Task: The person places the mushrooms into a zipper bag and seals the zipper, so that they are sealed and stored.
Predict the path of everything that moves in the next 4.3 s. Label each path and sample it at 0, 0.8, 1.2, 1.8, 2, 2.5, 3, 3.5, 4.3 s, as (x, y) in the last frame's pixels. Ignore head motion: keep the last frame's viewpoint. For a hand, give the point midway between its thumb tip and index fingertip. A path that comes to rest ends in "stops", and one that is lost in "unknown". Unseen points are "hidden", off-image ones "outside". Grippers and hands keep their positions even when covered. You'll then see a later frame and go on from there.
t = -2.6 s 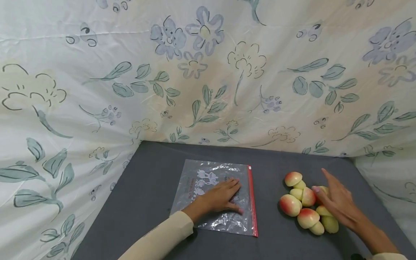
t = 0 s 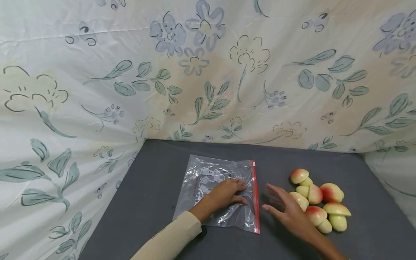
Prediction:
right hand: (266, 196) (260, 199) (258, 199) (257, 202) stops

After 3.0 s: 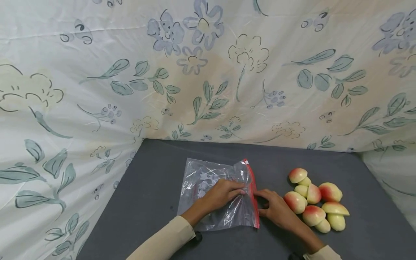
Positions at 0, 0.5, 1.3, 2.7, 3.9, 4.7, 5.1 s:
left hand: (248, 191) (249, 190) (249, 190) (244, 189) (241, 185) stops
right hand: (254, 203) (254, 204) (254, 203) (257, 201) (278, 205) (307, 205) (318, 205)

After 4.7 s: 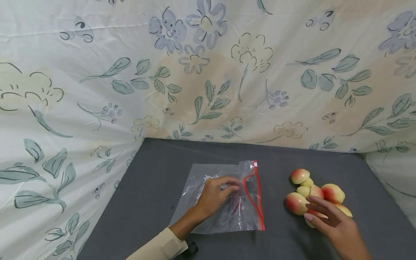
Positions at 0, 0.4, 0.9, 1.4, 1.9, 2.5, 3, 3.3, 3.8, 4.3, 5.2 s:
right hand: (310, 207) (321, 207) (335, 209) (342, 209) (350, 212) (357, 214) (360, 217) stops

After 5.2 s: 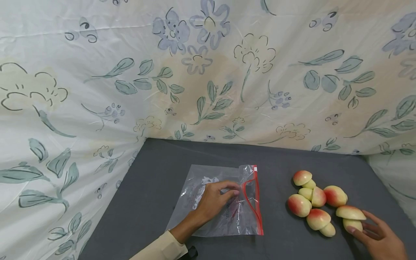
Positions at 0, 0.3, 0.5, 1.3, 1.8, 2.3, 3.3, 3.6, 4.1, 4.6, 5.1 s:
red and yellow toy mushroom: (351, 218) (351, 215) (351, 214) (341, 207) (336, 204) (331, 202) (311, 200) (301, 200) (291, 199) (279, 200) (265, 202)
right hand: (363, 220) (363, 218) (363, 216) (350, 205) (346, 202) (341, 200) (317, 200) (308, 201) (297, 200) (286, 200) (273, 203)

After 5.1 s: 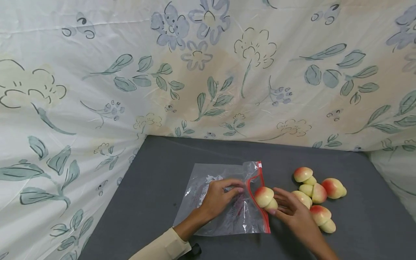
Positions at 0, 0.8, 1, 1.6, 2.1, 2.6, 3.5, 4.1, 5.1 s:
red and yellow toy mushroom: (266, 199) (229, 209) stops
right hand: (273, 200) (268, 201) (268, 201) (271, 201) (279, 201) (288, 202) (308, 203) (321, 205) (332, 208)

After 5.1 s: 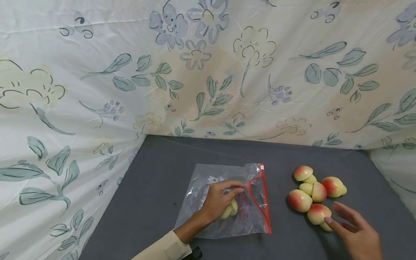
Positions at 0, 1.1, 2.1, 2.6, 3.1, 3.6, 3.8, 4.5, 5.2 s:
red and yellow toy mushroom: (320, 217) (320, 218) (321, 216) (320, 213) (315, 208) (307, 204) (303, 203) (291, 201) (275, 196)
right hand: (332, 207) (325, 215) (327, 216) (326, 211) (322, 207) (314, 204) (309, 204) (297, 201) (280, 196)

